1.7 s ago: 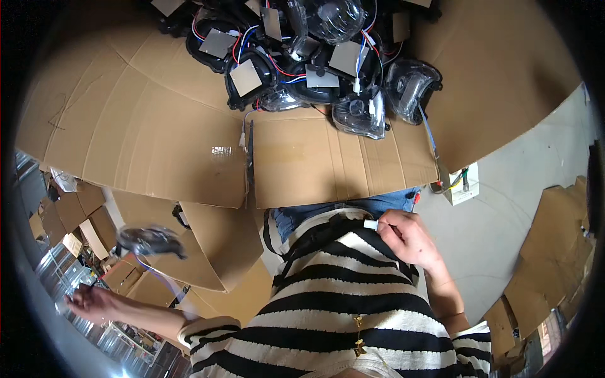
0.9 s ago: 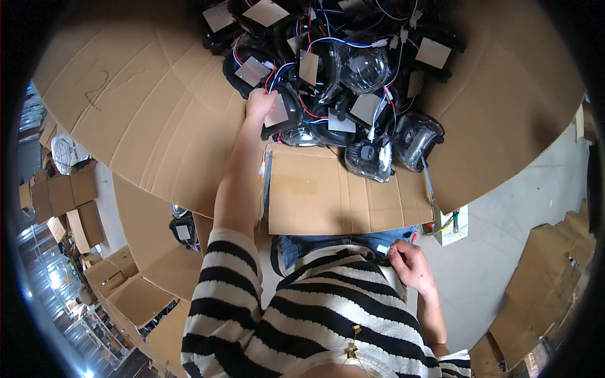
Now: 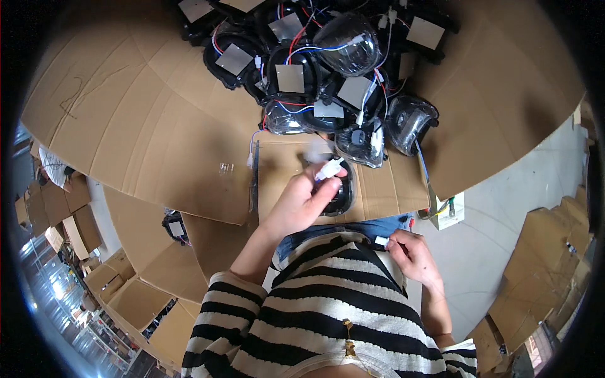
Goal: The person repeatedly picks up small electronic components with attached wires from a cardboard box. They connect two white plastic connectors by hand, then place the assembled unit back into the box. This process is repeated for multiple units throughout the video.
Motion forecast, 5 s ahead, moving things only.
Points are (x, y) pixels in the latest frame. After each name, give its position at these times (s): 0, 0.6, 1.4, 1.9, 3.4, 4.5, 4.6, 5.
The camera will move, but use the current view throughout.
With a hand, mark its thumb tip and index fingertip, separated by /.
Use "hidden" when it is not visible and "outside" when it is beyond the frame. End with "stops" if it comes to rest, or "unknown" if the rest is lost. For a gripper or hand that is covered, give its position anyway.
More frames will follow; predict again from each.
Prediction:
white test connector with cable: (381, 241) (383, 249) (403, 240) (402, 252) (397, 239) (372, 252) (371, 253) (378, 243)
black headlight with wires: (336, 187) (335, 170) (344, 175) (347, 177) hidden hidden hidden hidden
black headlight with wires: (292, 77) (292, 77) (292, 77) (292, 77) (292, 77) (329, 164) (343, 198) (331, 172)
left hand: (336, 183)/(342, 172) (349, 216)/(368, 202) (351, 213)/(360, 205) (351, 224)/(361, 219) (141, 214)/(142, 209) (322, 150)/(329, 135) (329, 171)/(338, 154) (346, 227)/(372, 196)
right hand: (392, 245)/(391, 247) (394, 255)/(393, 257) (413, 244)/(410, 247) (411, 254)/(406, 258) (407, 242)/(402, 247) (385, 251)/(384, 257) (385, 254)/(384, 257) (392, 250)/(393, 247)

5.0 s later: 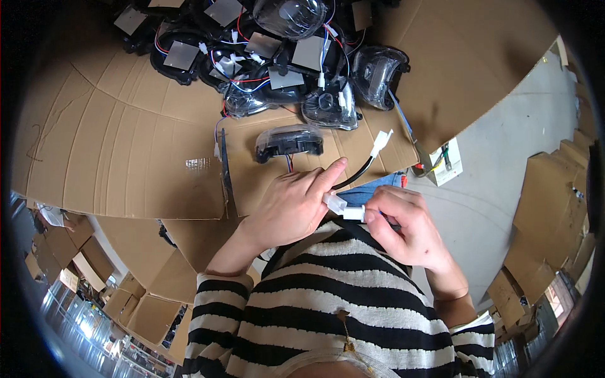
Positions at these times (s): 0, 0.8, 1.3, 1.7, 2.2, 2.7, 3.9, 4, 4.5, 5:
white test connector with cable: (354, 214) (390, 224) (387, 232) (375, 233) (388, 225) (375, 223) (355, 221) (359, 215) (361, 184) (385, 208)
black headlight with wires: (289, 143) (308, 147) (314, 149) (313, 149) (140, 264) hidden hidden hidden hidden hidden
black headlight with wires: (285, 84) (285, 84) (285, 84) (285, 84) (285, 84) (285, 84) (321, 147) (326, 151) (298, 140) (312, 155)
left hand: (319, 201)/(340, 160) (325, 205)/(337, 187) (317, 227)/(327, 222) (320, 236)/(332, 232) (87, 336)/(82, 325) (142, 216)/(146, 204) (300, 155)/(311, 149) (313, 171)/(321, 164) (321, 185)/(326, 172) (306, 189)/(326, 173)
right hand: (371, 219)/(373, 217) (404, 226)/(404, 226) (403, 233)/(402, 233) (391, 235)/(395, 235) (401, 226)/(401, 227) (390, 226)/(390, 226) (372, 221)/(371, 221) (375, 216)/(374, 217) (375, 189)/(376, 191) (401, 207)/(398, 211)

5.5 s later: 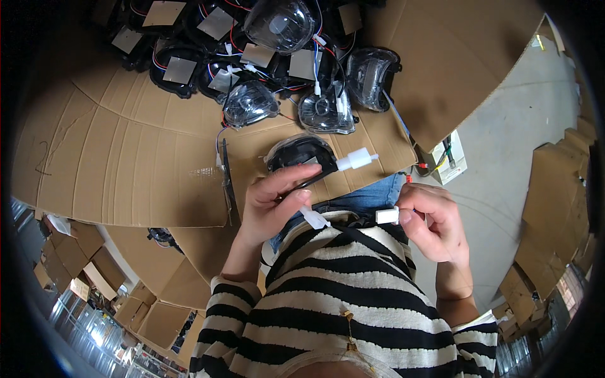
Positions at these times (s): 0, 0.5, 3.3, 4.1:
white test connector with cable: (387, 216) (392, 220) (467, 152) hidden
large open cardboard box: (265, 71) (265, 71) (265, 71) (232, 37)
left hand: (301, 191)/(312, 177) (304, 193)/(309, 199) unknown
right hand: (401, 217)/(400, 217) (406, 219)/(406, 219) (472, 166)/(466, 157) (477, 48)/(478, 54)

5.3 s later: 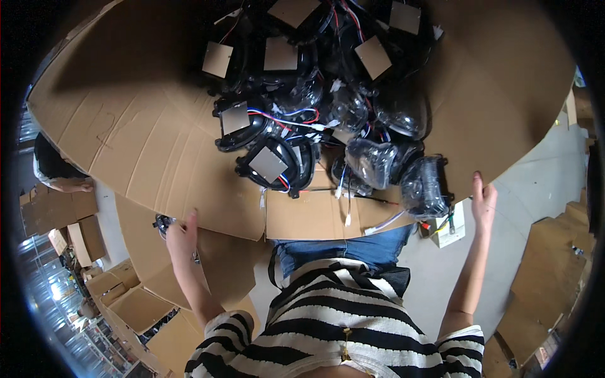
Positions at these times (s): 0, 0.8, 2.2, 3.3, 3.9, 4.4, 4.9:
white test connector with cable: hidden (370, 284) (345, 253) (381, 259) (370, 263) hidden hidden
black headlight with wires: (272, 166) (290, 178) (319, 198) (330, 201) (324, 200) (126, 255) hidden
large open cardboard box: (317, 94) (313, 121) stops
left hand: (193, 214)/(192, 230) (285, 191)/(283, 187) (335, 236)/(348, 212) (328, 255)/(339, 245) (324, 263)/(342, 252) (77, 289)/(75, 283) (233, 181)/(234, 173)
right hand: (476, 176)/(475, 181) (381, 286)/(380, 281) (353, 258)/(357, 253) (389, 261)/(390, 259) (384, 265)/(385, 263) (484, 354)/(481, 361) (508, 357)/(512, 362)

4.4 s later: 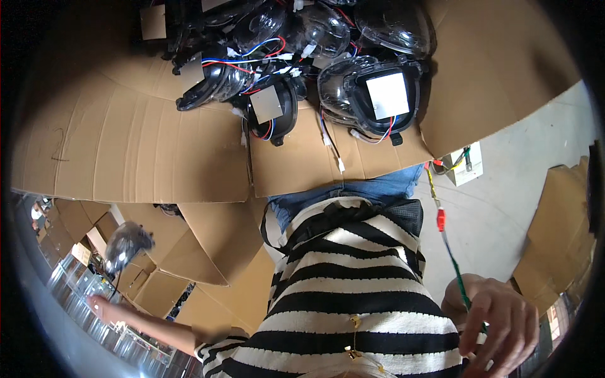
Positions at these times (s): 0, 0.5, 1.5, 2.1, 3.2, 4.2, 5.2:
white test connector with cable: hidden hidden (359, 236) (340, 207) (386, 219) (387, 210) (350, 244)
black headlight with wires: (213, 83) (213, 83) (314, 161) (304, 140) (313, 135) (313, 143) (321, 166)
left hand: (91, 298)/(90, 293) (193, 144)/(194, 135) (295, 158)/(308, 136) (311, 178)/(325, 142) (313, 193)/(323, 180) (297, 211)/(307, 202) (307, 237)/(314, 229)

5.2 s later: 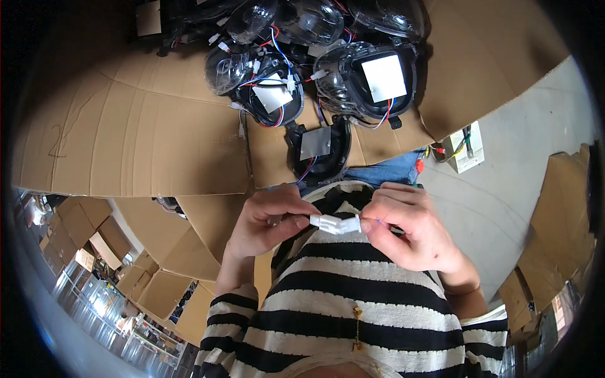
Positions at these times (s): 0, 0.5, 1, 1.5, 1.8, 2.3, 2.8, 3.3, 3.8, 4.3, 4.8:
white test connector with cable: (351, 225) (357, 183) (358, 207) (341, 237) (340, 237) (339, 234) (405, 219) (383, 233) (411, 204) (427, 185) (437, 173)
black headlight with wires: (319, 149) (326, 139) (330, 138) (332, 137) (327, 137) (311, 139) (202, 119) (458, 112) (463, 209) (428, 152) hidden
black headlight with wires: (380, 80) (380, 80) (380, 80) (380, 80) (380, 80) (380, 80) (380, 80) (380, 80) (380, 80) (380, 75) (371, 68)
left hand: (307, 221)/(314, 212) (321, 183)/(327, 180) (334, 208)/(339, 215) (347, 176)/(339, 169) (339, 171)/(334, 165) (260, 149)/(269, 144) (162, 166)/(174, 143) (403, 120)/(419, 113) (373, 142)/(381, 147) (385, 116)/(386, 109) (357, 109)/(373, 108)
right hand: (369, 225)/(372, 224) (375, 188)/(378, 186) (370, 213)/(376, 209) (353, 242)/(359, 238) (350, 242)/(356, 237) (351, 239)/(356, 232) (414, 223)/(415, 224) (388, 233)/(379, 231) (514, 258)/(504, 256) (436, 172)/(433, 177) (441, 174)/(436, 179)

